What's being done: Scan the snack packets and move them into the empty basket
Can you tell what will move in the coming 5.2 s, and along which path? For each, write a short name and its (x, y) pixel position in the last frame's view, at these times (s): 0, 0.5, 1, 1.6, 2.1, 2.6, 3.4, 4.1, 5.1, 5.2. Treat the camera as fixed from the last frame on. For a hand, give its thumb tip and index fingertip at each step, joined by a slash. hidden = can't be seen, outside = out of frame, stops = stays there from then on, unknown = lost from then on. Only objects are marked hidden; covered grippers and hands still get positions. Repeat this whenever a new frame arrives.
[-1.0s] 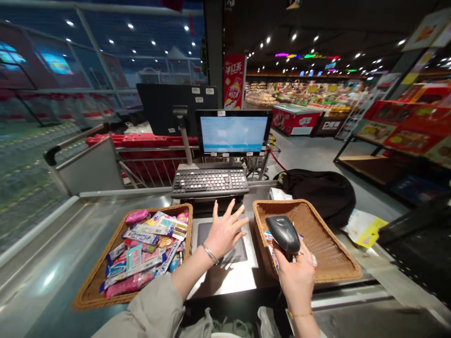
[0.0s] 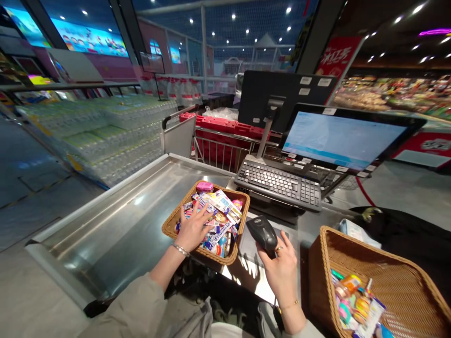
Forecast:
black handheld barcode scanner: (261, 233) (248, 232) (247, 231) (249, 231) (251, 231) (249, 234) (253, 236) (255, 237) (296, 244) (303, 247)
long white and blue candy stick pack: (200, 227) (200, 227) (201, 228) (204, 229) (208, 224) (219, 215) (229, 211) (231, 211) (265, 215) (271, 218)
left hand: (211, 226)/(214, 215) (198, 228)/(196, 223) (199, 227)/(191, 228) (200, 229)/(192, 231) (202, 225)/(197, 223) (213, 216)/(209, 213) (221, 214)/(216, 211) (224, 214)/(219, 211) (256, 215)/(253, 211) (262, 216)/(258, 212)
right hand: (261, 246)/(263, 242) (248, 245)/(251, 237) (247, 243)/(249, 236) (249, 243)/(251, 235) (252, 244)/(254, 236) (253, 247)/(253, 237) (259, 251)/(256, 239) (260, 251)/(258, 237) (300, 261)/(301, 248) (307, 264)/(308, 249)

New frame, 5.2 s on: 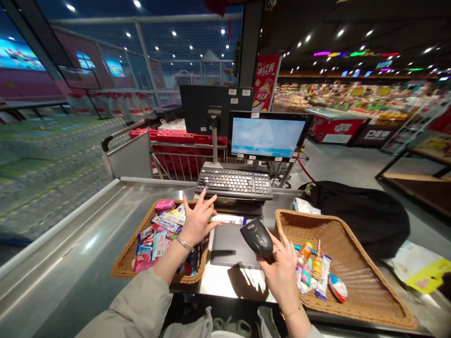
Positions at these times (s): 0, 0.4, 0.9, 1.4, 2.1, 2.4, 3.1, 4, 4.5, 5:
black handheld barcode scanner: (257, 238) (279, 241) (314, 251) (353, 274) (347, 263) (310, 243) (237, 228) (208, 241) (211, 243) (215, 241)
long white and blue candy stick pack: (229, 220) (248, 224) (276, 239) (296, 251) (310, 257) stops
left hand: (220, 221)/(216, 218) (241, 225)/(237, 219) (270, 235)/(265, 228) (292, 242)/(288, 236) (285, 234)/(291, 222) (259, 228)/(265, 218) (198, 237)/(200, 226) (160, 270)/(159, 257) (147, 270)/(146, 265) (147, 263)/(144, 265)
right hand: (262, 252)/(261, 238) (278, 255)/(282, 246) (307, 264)/(315, 257) (342, 282)/(352, 281) (337, 271)/(346, 272) (304, 253)/(310, 248) (236, 241)/(239, 235) (210, 254)/(211, 245) (212, 256)/(214, 247) (217, 254)/(218, 245)

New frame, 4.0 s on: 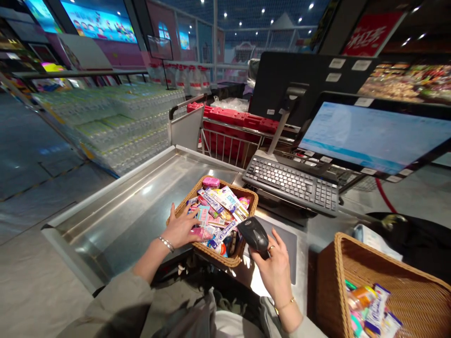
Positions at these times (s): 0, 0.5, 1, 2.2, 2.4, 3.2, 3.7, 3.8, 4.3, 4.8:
black handheld barcode scanner: (253, 234) (255, 236) (260, 237) (261, 237) (261, 237) (260, 240) (262, 241) (262, 241) (260, 240) (264, 238)
long pink candy packet: (202, 232) (198, 233) (197, 233) (216, 214) (214, 224) (200, 229) (209, 227) (209, 228) (214, 221) (231, 214)
left hand: (202, 238)/(202, 227) (191, 233)/(191, 228) (192, 227)/(189, 227) (223, 214)/(217, 211) (217, 208)/(210, 211) (202, 217)/(216, 220) (201, 228)/(200, 221) (201, 232)/(199, 223) (205, 226)/(202, 220) (222, 218)/(220, 214)
right hand: (253, 248)/(255, 238) (256, 251)/(257, 242) (261, 251)/(262, 242) (262, 252)/(262, 241) (262, 252)/(263, 241) (260, 253)/(261, 245) (263, 256)/(264, 248) (262, 255)/(262, 248) (260, 254)/(261, 245) (269, 253)/(267, 244)

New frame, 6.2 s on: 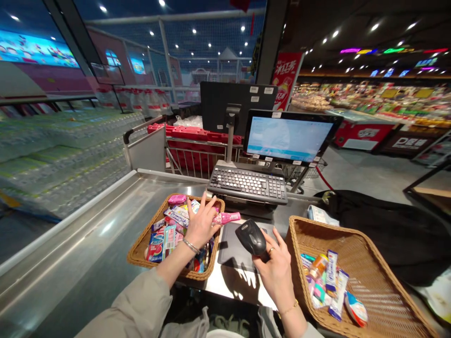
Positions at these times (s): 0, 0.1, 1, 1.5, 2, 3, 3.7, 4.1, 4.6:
black handheld barcode scanner: (252, 238) (253, 237) (281, 243) (319, 262) (369, 293) hidden (253, 232) (239, 232) (227, 233)
long pink candy packet: (227, 218) (229, 217) (253, 218) (286, 228) (314, 244) hidden (322, 309) (322, 309) hidden
left hand: (218, 222)/(217, 219) (219, 222)/(218, 219) (240, 221)/(240, 217) (267, 227)/(269, 223) (292, 236)/(295, 232) (267, 236)/(272, 222) (211, 236)/(213, 222) (179, 236)/(183, 224) (157, 241)/(172, 228)
right hand: (259, 253)/(254, 239) (260, 253)/(256, 239) (285, 261)/(283, 248) (316, 278)/(323, 266) (357, 302)/(366, 302) unknown

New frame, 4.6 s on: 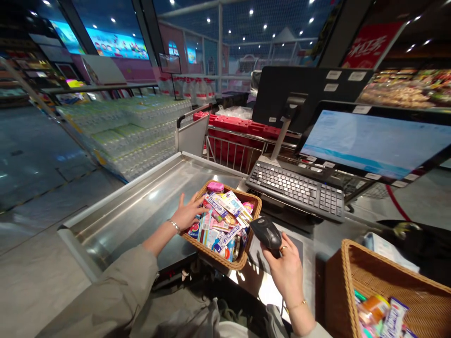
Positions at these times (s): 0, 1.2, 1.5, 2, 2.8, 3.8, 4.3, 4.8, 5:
black handheld barcode scanner: (266, 233) (262, 233) (264, 234) (263, 232) (239, 227) (241, 229) (244, 230) stops
flat light blue and pink striped snack packet: (204, 226) (202, 224) (202, 224) (204, 220) (210, 218) (215, 213) (219, 212) stops
left hand: (196, 219)/(209, 211) (195, 220)/(203, 212) (194, 220)/(203, 211) (196, 219)/(200, 210) (204, 219)/(205, 209) (213, 217)/(214, 207) (216, 216)/(216, 206) stops
right hand: (266, 247)/(267, 243) (260, 245)/(263, 242) (263, 246)/(265, 242) (263, 245)/(264, 241) (248, 241)/(245, 234) (252, 242)/(247, 232) (254, 242)/(249, 232) stops

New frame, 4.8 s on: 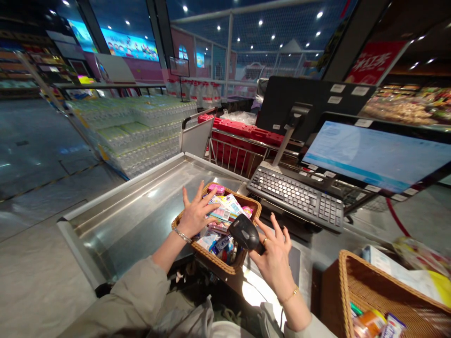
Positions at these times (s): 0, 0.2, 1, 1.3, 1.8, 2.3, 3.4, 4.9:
black handheld barcode scanner: (244, 232) (244, 232) (246, 236) (246, 236) (249, 236) (256, 235) (269, 238) (351, 285)
flat light blue and pink striped snack packet: (221, 213) (222, 213) (224, 215) (225, 215) (227, 214) (234, 213) (247, 215) (311, 245)
left hand: (218, 217)/(219, 207) (219, 218)/(220, 207) (221, 218)/(221, 207) (221, 218)/(221, 208) (223, 217)/(223, 207) (229, 216)/(230, 206) (239, 216)/(242, 205) (297, 240)/(306, 227)
right hand: (254, 247)/(250, 236) (255, 247)/(250, 236) (257, 250)/(251, 238) (258, 251)/(252, 239) (260, 251)/(255, 238) (267, 252)/(262, 239) (277, 256)/(274, 242) (346, 301)/(355, 290)

